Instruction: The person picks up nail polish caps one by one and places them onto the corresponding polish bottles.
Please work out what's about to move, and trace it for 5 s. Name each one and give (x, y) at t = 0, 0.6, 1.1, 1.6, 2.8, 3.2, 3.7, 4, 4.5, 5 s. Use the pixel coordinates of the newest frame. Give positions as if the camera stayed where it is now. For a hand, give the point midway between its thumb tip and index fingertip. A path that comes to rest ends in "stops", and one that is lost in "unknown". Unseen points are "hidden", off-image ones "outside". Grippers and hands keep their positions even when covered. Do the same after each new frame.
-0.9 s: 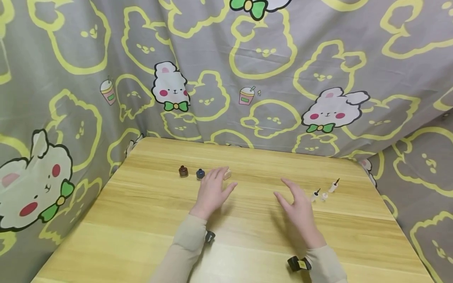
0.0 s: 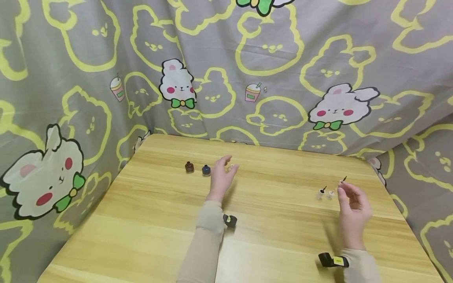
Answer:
left hand: (235, 160) (237, 163) (235, 166) (233, 169) stops
right hand: (344, 188) (353, 190) (349, 193) (343, 194) (332, 196) (332, 197) (331, 198) (332, 197) (332, 198) (333, 202)

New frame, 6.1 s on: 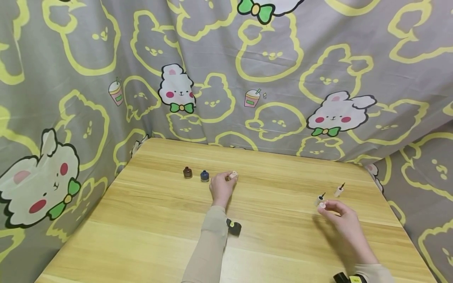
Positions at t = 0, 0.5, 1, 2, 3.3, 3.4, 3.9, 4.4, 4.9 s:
pale nail polish bottle: (233, 175) (234, 175) (236, 175) (242, 175) (249, 176) (249, 176) (253, 177) (255, 178) (257, 179)
white cap with pale brush: (322, 206) (311, 203) (302, 200) (284, 188) (274, 180) (274, 180) (276, 180) stops
left hand: (236, 175) (237, 175) (238, 175) (246, 176) (251, 178) (252, 178) (255, 179) (259, 179) (261, 180)
right hand: (322, 208) (312, 204) (301, 201) (284, 189) (274, 180) stops

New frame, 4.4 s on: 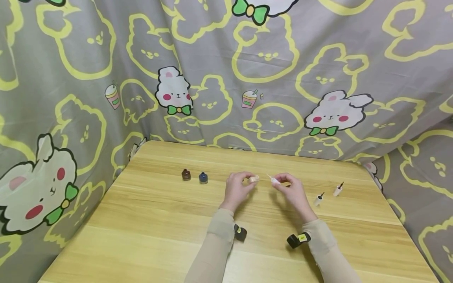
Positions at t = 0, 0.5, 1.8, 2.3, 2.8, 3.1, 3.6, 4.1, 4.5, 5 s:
pale nail polish bottle: (253, 179) (255, 180) (259, 184) stops
white cap with pale brush: (275, 182) (276, 182) (275, 183) (273, 183) (273, 183) (272, 184) (271, 185) (269, 183) (267, 181) (265, 179)
left hand: (257, 180) (259, 181) (264, 184) (265, 186) (266, 187) (266, 187) (267, 187) (266, 187) stops

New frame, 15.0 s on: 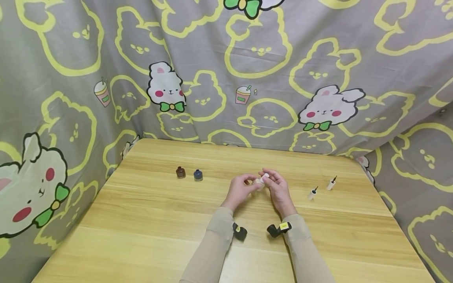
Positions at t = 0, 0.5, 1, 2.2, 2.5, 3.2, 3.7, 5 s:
right hand: (264, 174) (264, 174) (266, 177) (268, 179) (268, 179) (266, 178) (266, 173) (275, 181)

